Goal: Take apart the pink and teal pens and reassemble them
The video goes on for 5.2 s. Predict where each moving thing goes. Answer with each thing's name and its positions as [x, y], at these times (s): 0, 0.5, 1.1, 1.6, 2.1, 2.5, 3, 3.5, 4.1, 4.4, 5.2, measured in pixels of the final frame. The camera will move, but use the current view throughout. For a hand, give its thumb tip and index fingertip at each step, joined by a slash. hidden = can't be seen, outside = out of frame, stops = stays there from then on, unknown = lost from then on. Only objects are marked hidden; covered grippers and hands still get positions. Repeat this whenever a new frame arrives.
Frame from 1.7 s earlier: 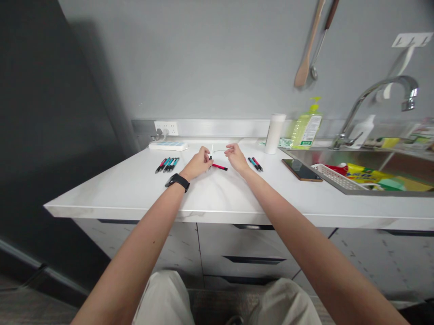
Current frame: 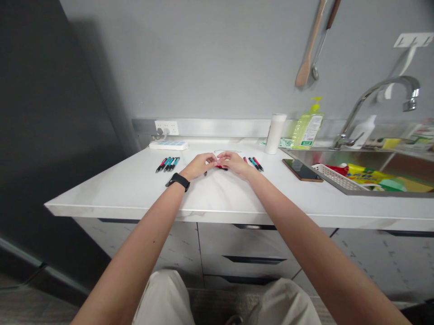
pink pen barrel: [220, 166] [219, 162] [216, 160] [216, 160] [223, 150] [223, 151] [226, 150] [225, 155] stops
black pen grip section: [205, 173] [205, 173] [205, 173] [205, 173] [202, 171] [204, 157] [206, 156] [214, 160] [217, 162] [219, 162] [220, 165]
white pen refill: [209, 160] [207, 156] [205, 152] [208, 152] [210, 153] [211, 153] [214, 153] hidden hidden hidden hidden
left hand: [217, 164]/[218, 164] [213, 163]/[215, 163] [207, 154]/[206, 153] [210, 153]/[210, 153] [205, 169]/[202, 162] [206, 159]/[209, 158] [208, 158]/[211, 157] [215, 162]/[216, 160] [218, 169]/[216, 162] [218, 169]/[217, 163] [219, 172]/[217, 163]
right hand: [218, 163]/[217, 158] [227, 164]/[220, 163] [224, 167]/[215, 164] [221, 165]/[215, 162] [226, 156]/[224, 151] [231, 151]/[229, 149] [234, 151]/[231, 149] [232, 152]/[232, 148] [230, 146]/[235, 142] [230, 145]/[235, 140] [220, 150]/[226, 151]

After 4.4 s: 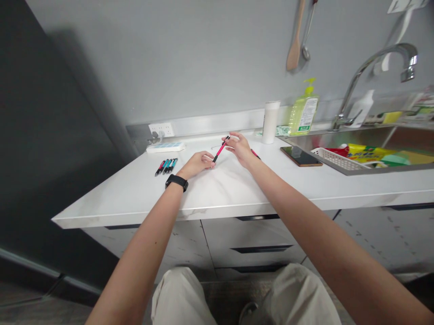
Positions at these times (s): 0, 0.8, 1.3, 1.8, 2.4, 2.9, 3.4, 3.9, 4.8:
pink pen barrel: [222, 148] [223, 150] [220, 147] [222, 150] [225, 149] [225, 154] [234, 154] hidden hidden
black pen grip section: [215, 159] [216, 162] [215, 159] [217, 161] [229, 162] [227, 164] [238, 165] hidden hidden
left hand: [216, 166]/[214, 160] [217, 169]/[215, 160] [216, 165]/[214, 159] [217, 167]/[215, 158] [216, 157]/[212, 159] [211, 161]/[206, 164] [209, 161]/[207, 164] stops
right hand: [225, 140]/[230, 134] [216, 146]/[222, 146] [216, 146]/[218, 142] [216, 146]/[223, 144] [221, 142]/[222, 136] [221, 147]/[219, 143] [233, 154]/[232, 145] [237, 160]/[235, 158] [244, 151]/[245, 149]

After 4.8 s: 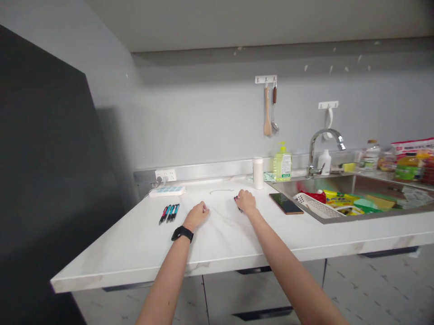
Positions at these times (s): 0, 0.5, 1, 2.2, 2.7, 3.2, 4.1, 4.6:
teal pen barrel: [176, 210] hidden hidden [218, 199] [216, 202] [217, 200] stops
left hand: [208, 210]/[207, 210] [177, 212]/[179, 211] [179, 212]/[178, 209] [210, 207]/[207, 203] [207, 202]/[205, 206] [208, 202]/[207, 203] stops
right hand: [241, 199]/[241, 196] [238, 198]/[237, 196] [235, 200]/[233, 197] [224, 196]/[223, 195] [222, 202]/[223, 197] [223, 200]/[223, 199] [224, 199]/[225, 196] [224, 200]/[224, 195]

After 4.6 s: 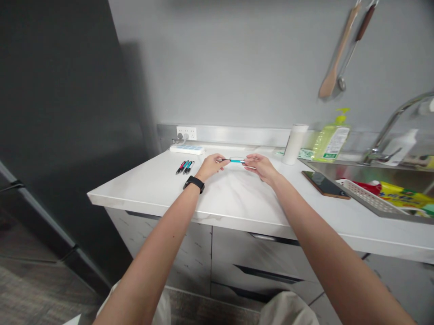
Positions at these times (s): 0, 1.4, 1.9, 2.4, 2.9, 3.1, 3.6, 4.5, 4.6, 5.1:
teal pen barrel: [238, 162] [239, 164] [246, 164] [249, 170] [247, 163] [246, 164] [234, 173] stops
black pen grip section: [227, 161] hidden hidden hidden hidden hidden [228, 170] [221, 176] hidden hidden
white pen refill: hidden hidden [232, 167] [228, 172] [229, 173] [229, 172] [233, 157] [252, 156] [250, 157] [244, 159]
left hand: [228, 160]/[226, 163] [233, 167]/[231, 166] [227, 170]/[228, 170] [220, 175]/[223, 174] [221, 176]/[224, 175] [221, 175]/[224, 173] [233, 164]/[228, 161] [229, 175]/[226, 170] [226, 176]/[225, 171] [231, 173]/[231, 174]
right hand: [245, 163]/[247, 158] [246, 164]/[248, 157] [253, 164]/[255, 156] [254, 167]/[252, 160] [252, 162]/[255, 153] [251, 162]/[254, 154] [239, 173]/[238, 171] [246, 159]/[247, 161] [244, 161]/[245, 162] [241, 158]/[243, 160]

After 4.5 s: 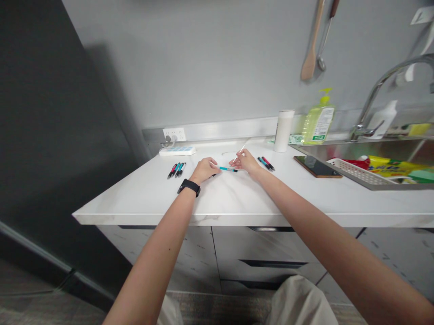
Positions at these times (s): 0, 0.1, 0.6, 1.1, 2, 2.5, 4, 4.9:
white pen refill: [242, 149] [240, 151] [235, 153] hidden hidden hidden hidden [231, 174]
left hand: [222, 172]/[219, 167] [219, 173]/[217, 169] [223, 169]/[224, 171] [221, 172]/[217, 171] [214, 175]/[210, 174] [213, 171]/[208, 175] [210, 169]/[204, 171] [215, 172]/[210, 175]
right hand: [237, 153]/[238, 155] [235, 156]/[237, 157] [232, 153]/[234, 155] [226, 173]/[224, 169] [231, 169]/[232, 168] [227, 167]/[232, 168] [228, 170]/[227, 171] [238, 164]/[233, 164]

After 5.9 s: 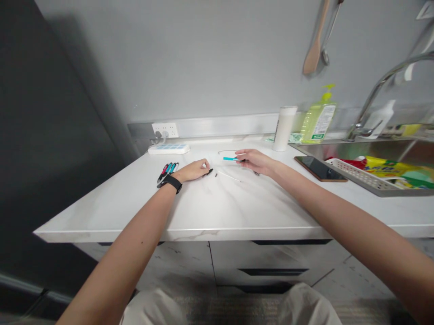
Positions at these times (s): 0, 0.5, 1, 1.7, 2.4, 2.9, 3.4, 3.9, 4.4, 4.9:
teal pen barrel: [231, 159] [230, 166] [229, 168] [227, 166] [224, 163] [223, 164] [225, 165] stops
black pen grip section: [209, 172] [211, 171] [208, 170] [211, 171] [216, 166] [218, 167] [219, 167] [214, 163] stops
white pen refill: [230, 177] [230, 177] hidden hidden hidden hidden hidden [221, 175] [231, 144] [233, 143]
left hand: [209, 170]/[209, 171] [209, 173]/[209, 173] [211, 174]/[209, 170] [209, 175]/[211, 173] [217, 171]/[218, 169] [218, 171]/[219, 169] [219, 171]/[219, 167] [216, 167]/[215, 162] [218, 166]/[216, 162] [220, 169]/[218, 165]
right hand: [237, 159]/[235, 153] [237, 170]/[233, 168] [226, 171]/[218, 171] [223, 175]/[217, 178] [227, 165]/[221, 161] [226, 165]/[221, 161] [225, 165]/[221, 161] [229, 174]/[230, 177] [230, 150]/[227, 150] [229, 148]/[228, 148]

